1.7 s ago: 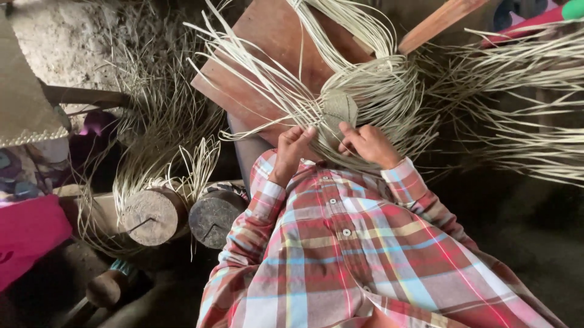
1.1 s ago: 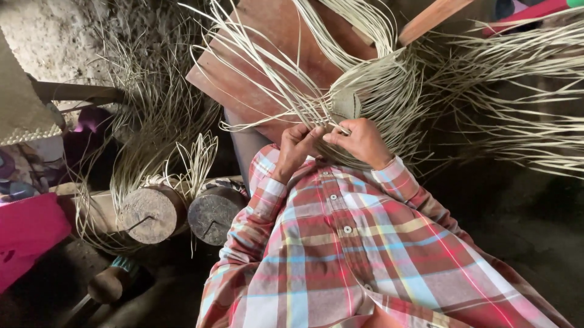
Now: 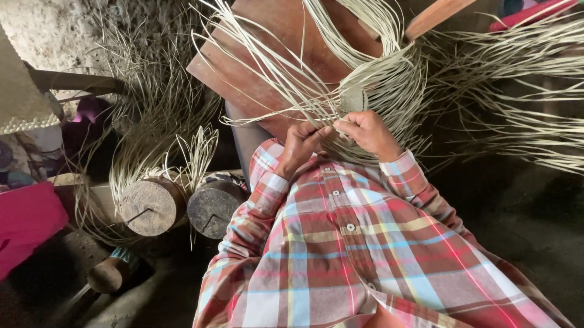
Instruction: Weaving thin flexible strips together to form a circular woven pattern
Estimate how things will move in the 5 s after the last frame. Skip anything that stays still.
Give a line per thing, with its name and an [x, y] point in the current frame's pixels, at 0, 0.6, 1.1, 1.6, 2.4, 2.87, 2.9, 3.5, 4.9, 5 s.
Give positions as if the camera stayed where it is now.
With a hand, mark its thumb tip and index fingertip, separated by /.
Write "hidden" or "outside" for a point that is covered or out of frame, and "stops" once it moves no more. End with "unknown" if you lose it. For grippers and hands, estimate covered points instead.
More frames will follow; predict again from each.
circular woven straw piece with long loose strands: [352, 101] [346, 101] [345, 102] [344, 101] [340, 96] [340, 97] [340, 97] [345, 98] stops
left hand: [334, 129]/[332, 130] [324, 120]/[329, 128] [321, 113]/[322, 114] [316, 111]/[317, 116] [330, 112]/[323, 109] [334, 111]/[326, 106] [335, 111]/[326, 105] [326, 94]/[325, 102] [315, 129]/[315, 128] [316, 127]/[317, 127]
right hand: [338, 122]/[342, 132] [335, 123]/[335, 116] [330, 129]/[337, 124] [333, 127]/[336, 124] [331, 108]/[325, 105] [328, 109]/[325, 105] [328, 109]/[325, 105] [280, 194]/[275, 180] [336, 153]/[339, 152] [336, 152]/[338, 150]

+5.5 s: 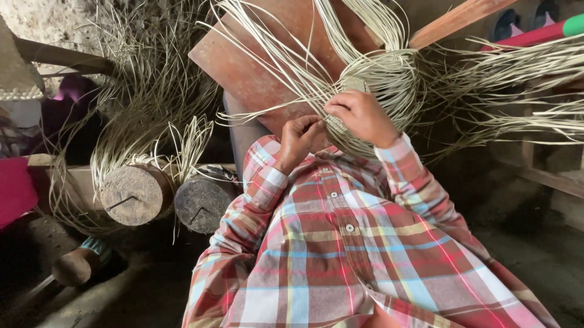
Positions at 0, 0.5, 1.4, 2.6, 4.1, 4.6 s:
left hand: [322, 121]/[325, 120] [320, 119]/[323, 117] [326, 120]/[329, 117] [323, 115]/[319, 115] [328, 113]/[333, 117] [333, 116]/[338, 120]
right hand: [323, 109]/[324, 110] [313, 111]/[314, 112] [345, 133]/[353, 135] [330, 129]/[332, 127] [345, 124]/[361, 141] [345, 126]/[343, 129]

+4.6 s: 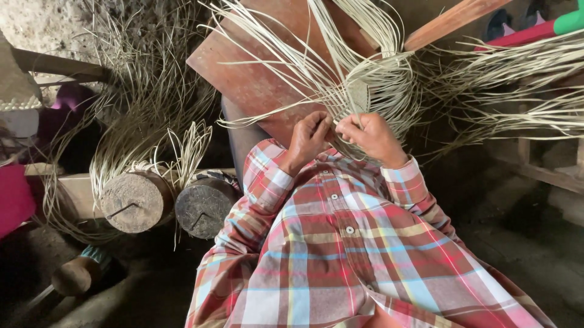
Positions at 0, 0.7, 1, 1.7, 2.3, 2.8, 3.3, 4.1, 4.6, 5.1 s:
right hand: [342, 128]/[340, 132] [326, 121]/[331, 111] [338, 140]/[352, 138] [346, 126]/[347, 127] [332, 113]/[341, 120] [331, 129]/[346, 130] [344, 129]/[355, 129] [330, 116]/[332, 100] [341, 131]/[349, 126] [343, 130]/[347, 125]

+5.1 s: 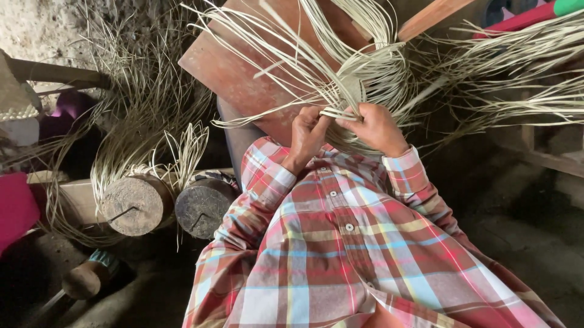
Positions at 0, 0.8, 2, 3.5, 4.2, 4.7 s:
right hand: [339, 125]/[342, 120] [330, 109]/[353, 109] [336, 124]/[344, 116] [335, 130]/[345, 127] [348, 118]/[352, 135] [341, 118]/[346, 115]

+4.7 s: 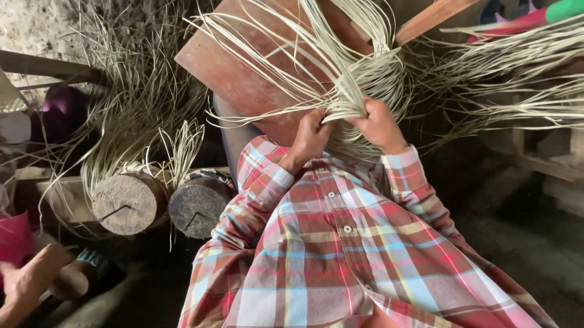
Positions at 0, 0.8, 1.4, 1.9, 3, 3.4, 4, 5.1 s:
circular woven straw piece with long loose strands: [347, 98] [343, 95] [347, 96] [347, 96] [339, 103] [338, 100] [334, 99] [338, 103]
left hand: [336, 117]/[336, 118] [331, 117]/[330, 120] [332, 120]/[325, 113] [323, 101]/[321, 87] [313, 113]/[313, 120] [320, 111]/[317, 109] [329, 113]/[324, 108] [326, 115]/[311, 107]
right hand: [340, 119]/[345, 116] [342, 109]/[342, 102] [327, 159]/[328, 133] [338, 139]/[341, 139] [353, 164]/[365, 165] [338, 118]/[336, 114] [319, 97]/[314, 83] [325, 109]/[324, 104]

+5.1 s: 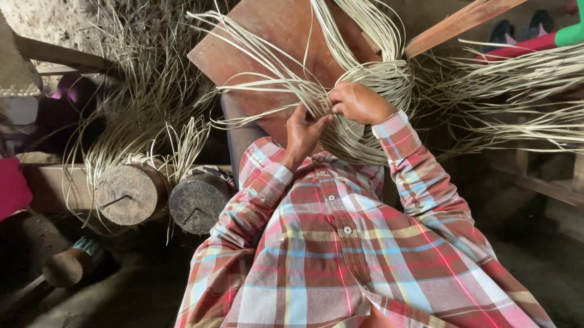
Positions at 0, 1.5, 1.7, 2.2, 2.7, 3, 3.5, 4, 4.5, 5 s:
circular woven straw piece with long loose strands: [346, 108] [352, 105] [351, 107] [351, 109] [351, 104] [349, 104] [354, 106] stops
left hand: [332, 118]/[319, 109] [326, 122]/[320, 127] [313, 130]/[315, 136] [321, 132]/[323, 135] [328, 127]/[329, 128] [322, 129]/[325, 130] [328, 130]/[331, 129] [331, 126]/[333, 126] [335, 127]/[338, 127] [329, 124]/[329, 123]
right hand: [333, 112]/[332, 107] [336, 139]/[342, 136] [338, 140]/[340, 135] [330, 155]/[334, 148] [327, 121]/[327, 120] [311, 120]/[313, 116] [342, 140]/[346, 138] [352, 142]/[355, 140] [344, 134]/[356, 152] [330, 116]/[330, 119]

